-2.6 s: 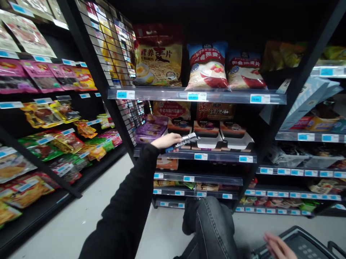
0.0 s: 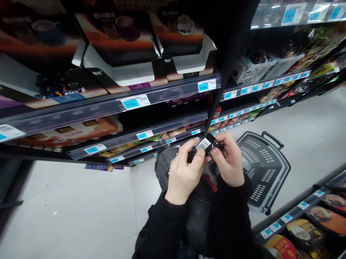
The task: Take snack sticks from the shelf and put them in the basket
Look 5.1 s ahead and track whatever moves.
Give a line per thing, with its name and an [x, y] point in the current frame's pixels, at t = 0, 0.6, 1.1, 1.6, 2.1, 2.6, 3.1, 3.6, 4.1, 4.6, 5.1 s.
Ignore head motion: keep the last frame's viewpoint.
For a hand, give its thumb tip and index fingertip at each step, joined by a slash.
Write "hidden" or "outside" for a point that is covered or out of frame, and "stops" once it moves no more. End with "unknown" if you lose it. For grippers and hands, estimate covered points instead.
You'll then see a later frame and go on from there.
black and blue stick packet: [201, 150] [205, 161] [205, 174] [188, 152] [188, 152] [188, 145] [183, 142] [190, 143] [162, 139] [155, 141] [163, 143]
left hand: [203, 154]/[203, 150] [203, 154]/[198, 143] [211, 167]/[209, 159] [187, 151]/[180, 150] [185, 150]/[179, 147] [199, 153]/[192, 144] [193, 151]/[188, 141] [198, 151]/[195, 148] [177, 147]/[169, 140] [175, 147]/[159, 135] [181, 148]/[158, 136]
right hand: [212, 147]/[211, 145] [212, 149]/[213, 152] [210, 148]/[213, 153] [198, 162]/[195, 153] [199, 169]/[192, 154] [196, 161]/[193, 145] [193, 155]/[189, 140] [200, 160]/[197, 148] [195, 165]/[189, 152] [190, 149]/[185, 154] [192, 154]/[192, 157]

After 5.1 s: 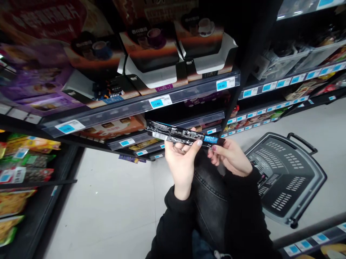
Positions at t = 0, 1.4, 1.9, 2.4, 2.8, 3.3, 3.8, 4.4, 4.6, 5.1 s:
black and blue stick packet: [185, 136] [205, 137] [218, 140] [228, 144] [229, 145] [237, 151] [237, 154] [237, 143] [232, 137] [225, 137]
left hand: [201, 140]/[181, 129] [196, 138]/[192, 130] [199, 146]/[196, 138] [227, 159]/[223, 161] [230, 153]/[228, 153] [234, 165]/[232, 168] [235, 179]/[236, 173] [225, 160]/[222, 155] [211, 141]/[210, 141] [194, 138]/[195, 138]
right hand: [211, 147]/[211, 151] [223, 140]/[223, 138] [234, 141]/[238, 137] [238, 132]/[235, 128] [240, 129]/[240, 126] [264, 130]/[256, 136] [263, 128]/[259, 134] [268, 127]/[263, 130] [265, 127]/[260, 125] [256, 132]/[252, 128]

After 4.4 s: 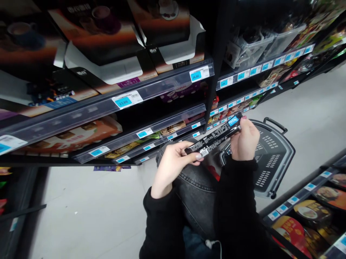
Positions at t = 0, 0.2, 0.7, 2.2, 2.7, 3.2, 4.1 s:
black and blue stick packet: [214, 137] [208, 131] [200, 132] [198, 140] [198, 138] [207, 149] [217, 145]
left hand: [203, 156]/[201, 151] [187, 139]/[187, 138] [167, 138]/[169, 138] [162, 142]/[165, 134] [176, 143]/[169, 133] [194, 162]/[196, 149] [212, 161]/[212, 158]
right hand: [242, 117]/[237, 120] [238, 117]/[234, 115] [229, 123]/[226, 119] [230, 138]/[232, 132] [226, 136]/[226, 135] [225, 134]/[232, 115] [228, 126]/[231, 118]

